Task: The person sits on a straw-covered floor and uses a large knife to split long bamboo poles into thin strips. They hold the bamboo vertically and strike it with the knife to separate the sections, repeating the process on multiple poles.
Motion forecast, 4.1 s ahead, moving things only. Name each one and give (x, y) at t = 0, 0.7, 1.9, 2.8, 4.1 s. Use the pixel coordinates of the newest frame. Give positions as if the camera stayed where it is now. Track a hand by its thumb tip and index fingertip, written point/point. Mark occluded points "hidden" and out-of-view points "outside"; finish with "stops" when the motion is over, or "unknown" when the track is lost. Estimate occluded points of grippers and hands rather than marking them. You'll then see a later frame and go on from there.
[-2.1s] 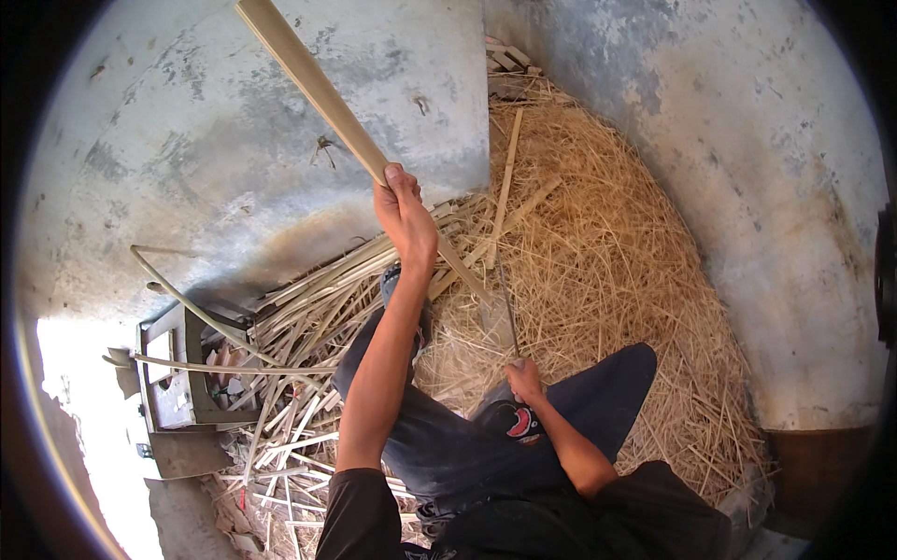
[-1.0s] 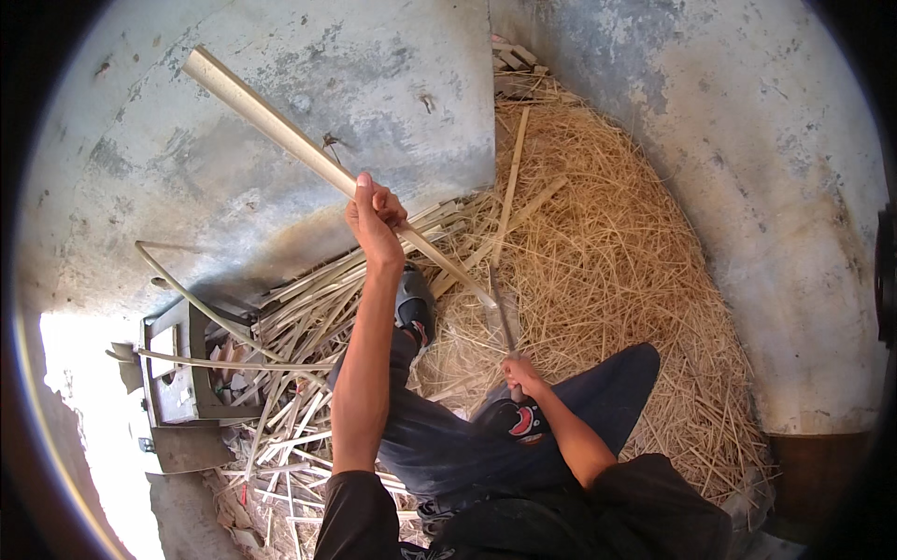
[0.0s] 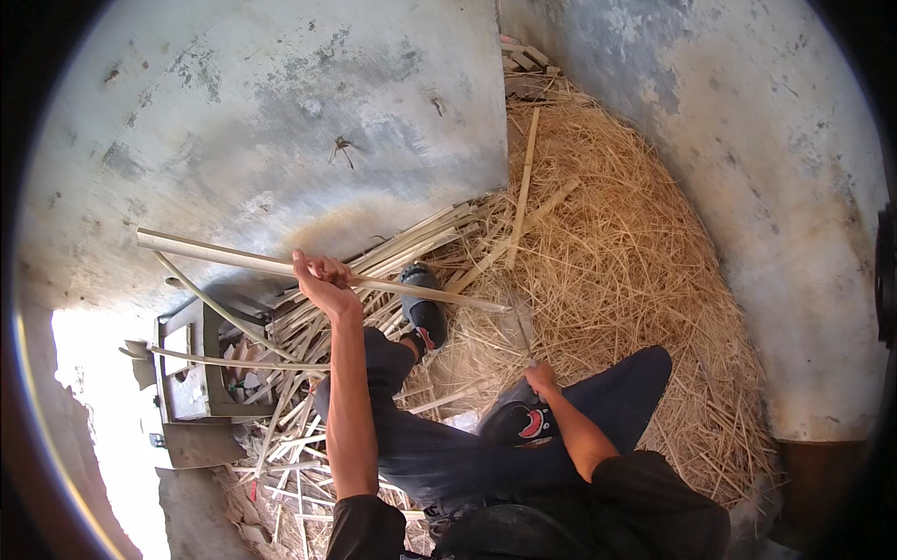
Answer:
long split bamboo slat: (320, 274) (322, 277) (316, 282) (322, 280) (307, 301)
large machete knife: (523, 330) (518, 333) (494, 315) (519, 318) (526, 315)
left hand: (290, 251)/(313, 272) (291, 252)/(313, 274) (290, 258)/(311, 277) (288, 258)/(311, 276) (212, 296)/(236, 302)
right hand: (523, 369)/(527, 372) (520, 362)/(523, 367) (509, 359)/(512, 355) (525, 362)/(527, 365) (527, 350)/(532, 351)

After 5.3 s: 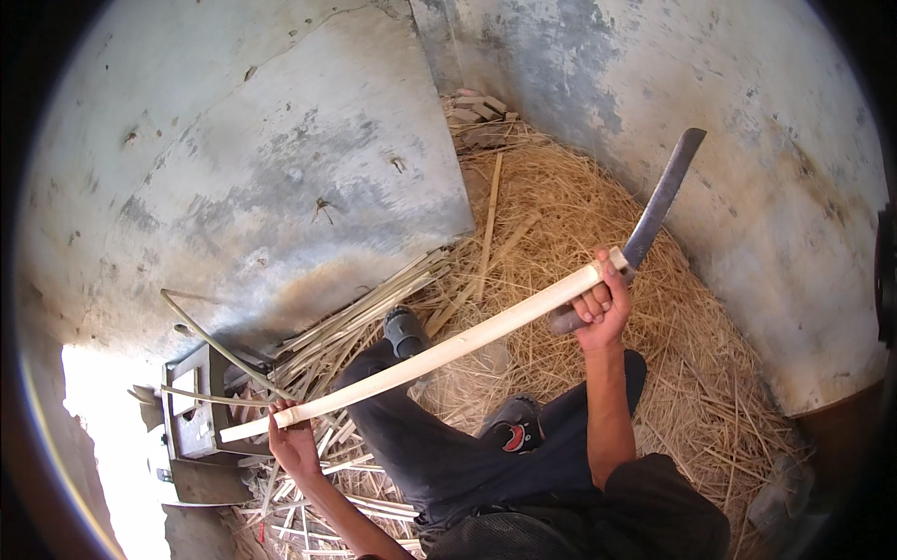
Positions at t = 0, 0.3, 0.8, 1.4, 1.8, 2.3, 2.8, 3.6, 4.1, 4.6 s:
long split bamboo slat: (437, 356) (439, 359) (450, 362) (528, 249) (561, 224) (442, 191) (427, 208) (399, 202) (380, 207) (374, 208)
large machete knife: (648, 228) (669, 239) (689, 252) (772, 177) (765, 67) (700, 186) (530, 305) (475, 304) (467, 317) (455, 304)
left hand: (269, 416)/(272, 404) (266, 414)/(260, 391) (284, 409)/(293, 392) (417, 322)/(399, 268) (567, 265)/(581, 236) (465, 215)/(471, 206) (398, 122)/(438, 151) (367, 143)/(404, 166) (352, 149)/(379, 172) (340, 153)/(375, 171)
right hand: (610, 265)/(599, 250) (631, 276)/(626, 254) (662, 274)/(661, 258) (743, 204)/(742, 179) (718, 97)/(683, 61) (671, 213)/(645, 206) (546, 336)/(518, 359) (489, 331)/(480, 357) (478, 349)/(475, 374) (466, 336)/(468, 363)

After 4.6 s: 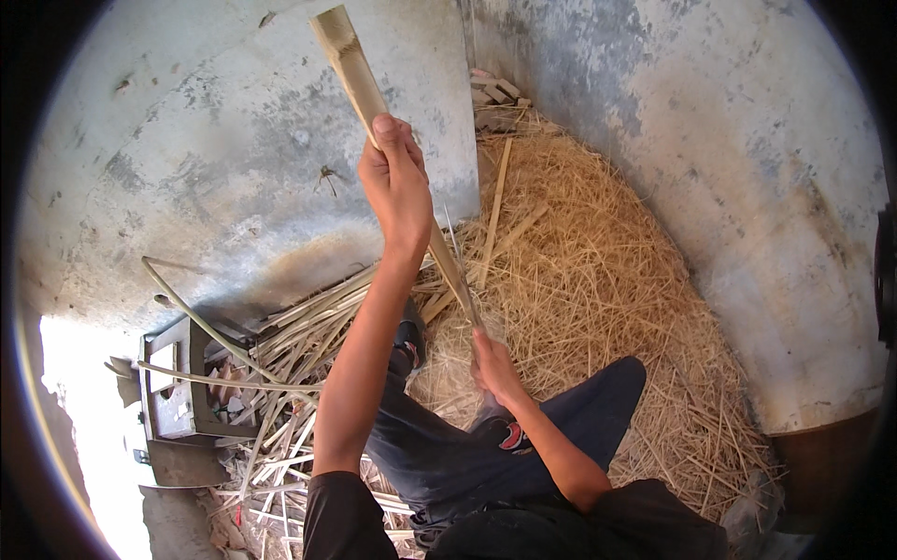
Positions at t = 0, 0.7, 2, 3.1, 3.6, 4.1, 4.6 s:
long split bamboo slat: (409, 186) (395, 201) (403, 194) (366, 232) (368, 235) (311, 304) (344, 343)
large machete knife: (468, 297) (477, 315) (479, 319) (474, 325) (469, 334) (479, 334) (411, 266)
left hand: (378, 116)/(414, 144) (353, 132)/(387, 161) (437, 240)/(423, 212) (409, 234)/(418, 272) (415, 242)/(424, 277) (324, 286)/(358, 319) (228, 384)/(283, 386)
right hand: (477, 332)/(477, 360) (488, 337)/(487, 366) (491, 347)/(484, 371) (486, 355)/(489, 379) (460, 359)/(474, 371) (487, 382)/(490, 388) (461, 340)/(467, 329)

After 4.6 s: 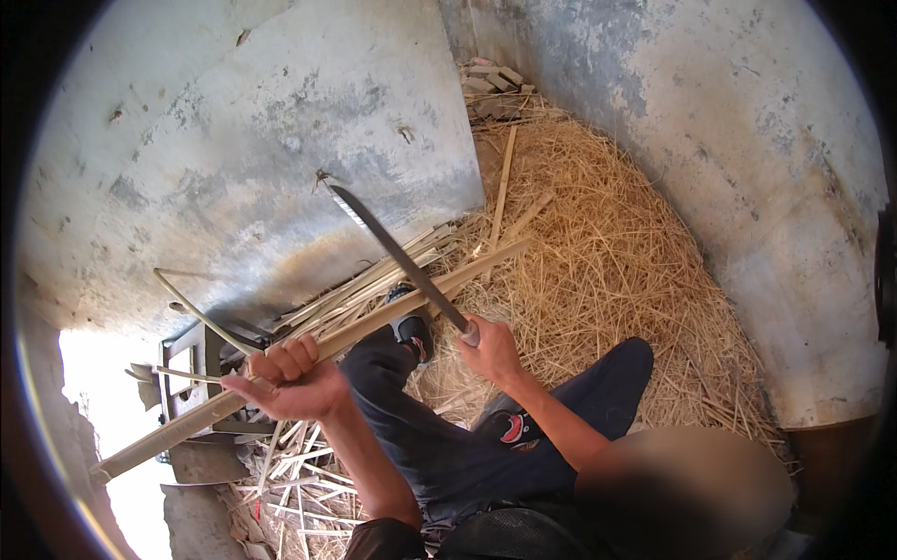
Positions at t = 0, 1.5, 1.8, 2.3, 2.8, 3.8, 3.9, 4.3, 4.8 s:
long split bamboo slat: (329, 344) (305, 357) (282, 276) (358, 198) (411, 183) (388, 185) (381, 185) (369, 191) (377, 191)
large machete knife: (406, 263) (555, 286) (548, 299) (517, 319) (508, 306) (480, 289) (471, 279) (470, 292) (496, 248)
left hand: (223, 385)/(274, 386) (189, 381)/(227, 381) (271, 286)/(312, 283) (398, 229)/(396, 217) (400, 146)/(412, 125) (322, 122)/(374, 172) (315, 126)/(369, 175) (297, 134)/(351, 173) (305, 131)/(358, 172)
right hand: (459, 336)/(465, 324) (543, 327)/(546, 336) (540, 342)/(542, 347) (511, 363)/(515, 371) (514, 344)/(511, 367) (493, 315)/(484, 349) (489, 309)/(481, 342) (485, 319)/(478, 349) (495, 308)/(480, 336)

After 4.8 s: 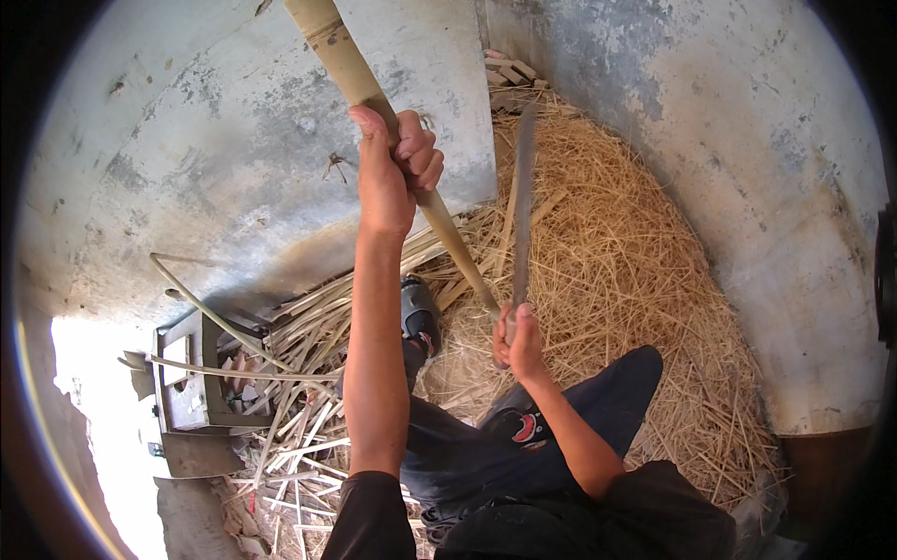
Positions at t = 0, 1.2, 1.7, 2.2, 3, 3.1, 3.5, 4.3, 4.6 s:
long split bamboo slat: (418, 179) (406, 186) (410, 190) (404, 194) (396, 202) (398, 200) (396, 204) (415, 187) (436, 182)
large machete knife: (521, 245) (526, 280) (495, 280) (504, 322) (499, 285) (516, 257) (495, 303) (517, 306) (548, 265)
left hand: (342, 106)/(395, 157) (336, 109)/(384, 155) (343, 105)/(387, 152) (338, 112)/(377, 157) (314, 130)/(363, 172) (320, 126)/(368, 170) (317, 123)/(361, 169) (366, 98)/(397, 153) (392, 87)/(417, 146)
right hand: (519, 306)/(500, 334) (510, 342)/(524, 350) (489, 336)/(501, 341) (499, 361)/(507, 363) (497, 344)/(510, 346) (502, 332)/(516, 335) (496, 360)/(503, 361) (512, 365)/(520, 365) (511, 336)/(523, 338)

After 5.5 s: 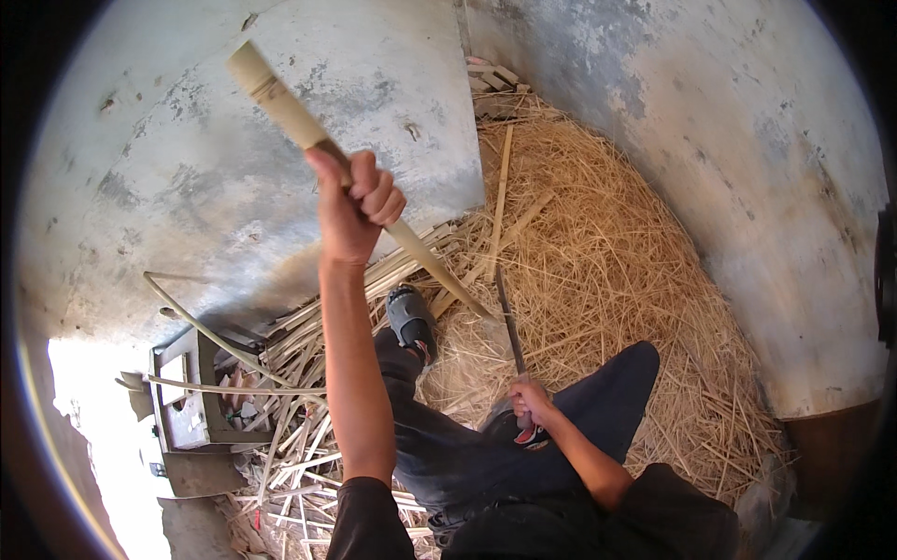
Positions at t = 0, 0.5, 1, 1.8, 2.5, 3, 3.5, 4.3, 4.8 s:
long split bamboo slat: (376, 207) (371, 208) (394, 214) (431, 176) (418, 176) (429, 175) (423, 175) (369, 228) (415, 194)
large machete knife: (514, 340) (525, 302) (504, 313) (527, 266) (499, 300) (488, 311) (500, 257) (529, 324) (513, 278)
left hand: (300, 152)/(353, 196) (336, 141)/(371, 150) (359, 150)/(380, 173) (397, 99)/(431, 152) (384, 100)/(416, 152) (396, 94)/(422, 146) (389, 99)/(418, 151) (306, 168)/(344, 188) (374, 110)/(392, 161)
right hand: (511, 389)/(517, 392) (509, 373)/(519, 374) (498, 378)/(505, 384) (538, 314)/(514, 344) (510, 331)/(501, 361) (507, 330)/(500, 360) (508, 322)/(500, 351) (529, 352)/(524, 373) (523, 314)/(508, 345)

